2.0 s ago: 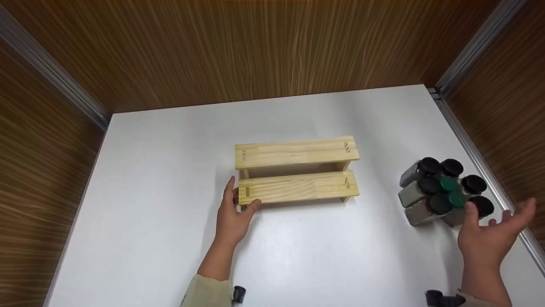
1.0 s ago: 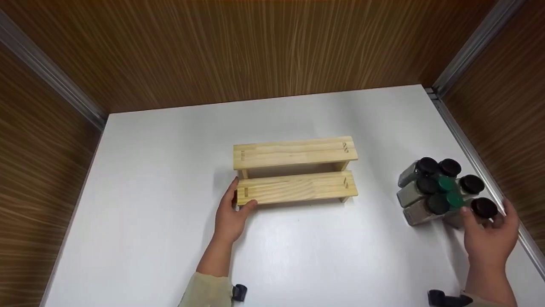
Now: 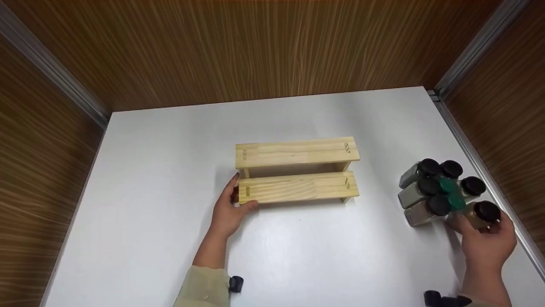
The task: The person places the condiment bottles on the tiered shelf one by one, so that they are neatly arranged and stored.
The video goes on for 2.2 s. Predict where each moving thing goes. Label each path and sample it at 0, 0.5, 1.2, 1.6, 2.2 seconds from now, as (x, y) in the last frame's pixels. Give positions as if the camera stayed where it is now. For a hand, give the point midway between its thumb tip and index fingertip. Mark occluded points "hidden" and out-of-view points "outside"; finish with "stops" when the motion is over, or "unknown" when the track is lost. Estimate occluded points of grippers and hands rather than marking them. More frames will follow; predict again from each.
black-capped jar of tan spice: (475, 216) (474, 219) (476, 229) (486, 217) (443, 182)
right hand: (475, 207) (475, 211) (477, 222) (490, 208) (445, 177)

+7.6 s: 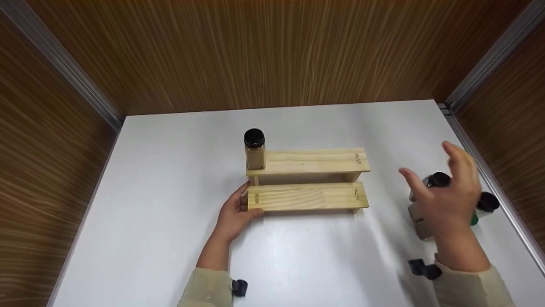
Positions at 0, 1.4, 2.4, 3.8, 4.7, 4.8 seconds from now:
black-capped jar of brown spice: (424, 229) (432, 227) (423, 226) (390, 202) (347, 159) (340, 155)
right hand: (425, 154) (445, 219) (427, 224) (393, 201) (347, 156) (341, 153)

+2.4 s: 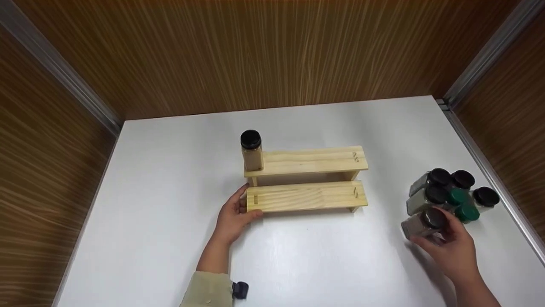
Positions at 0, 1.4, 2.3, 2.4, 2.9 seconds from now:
black-capped jar of brown spice: (423, 223) (388, 200) (344, 158) (337, 154) (317, 150)
right hand: (427, 221) (392, 199) (345, 155) (338, 152) (317, 147)

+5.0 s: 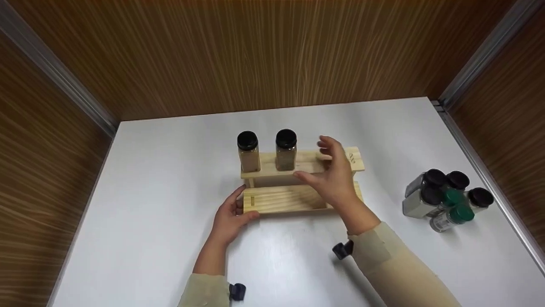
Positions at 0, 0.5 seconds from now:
right hand: (311, 153) (388, 168)

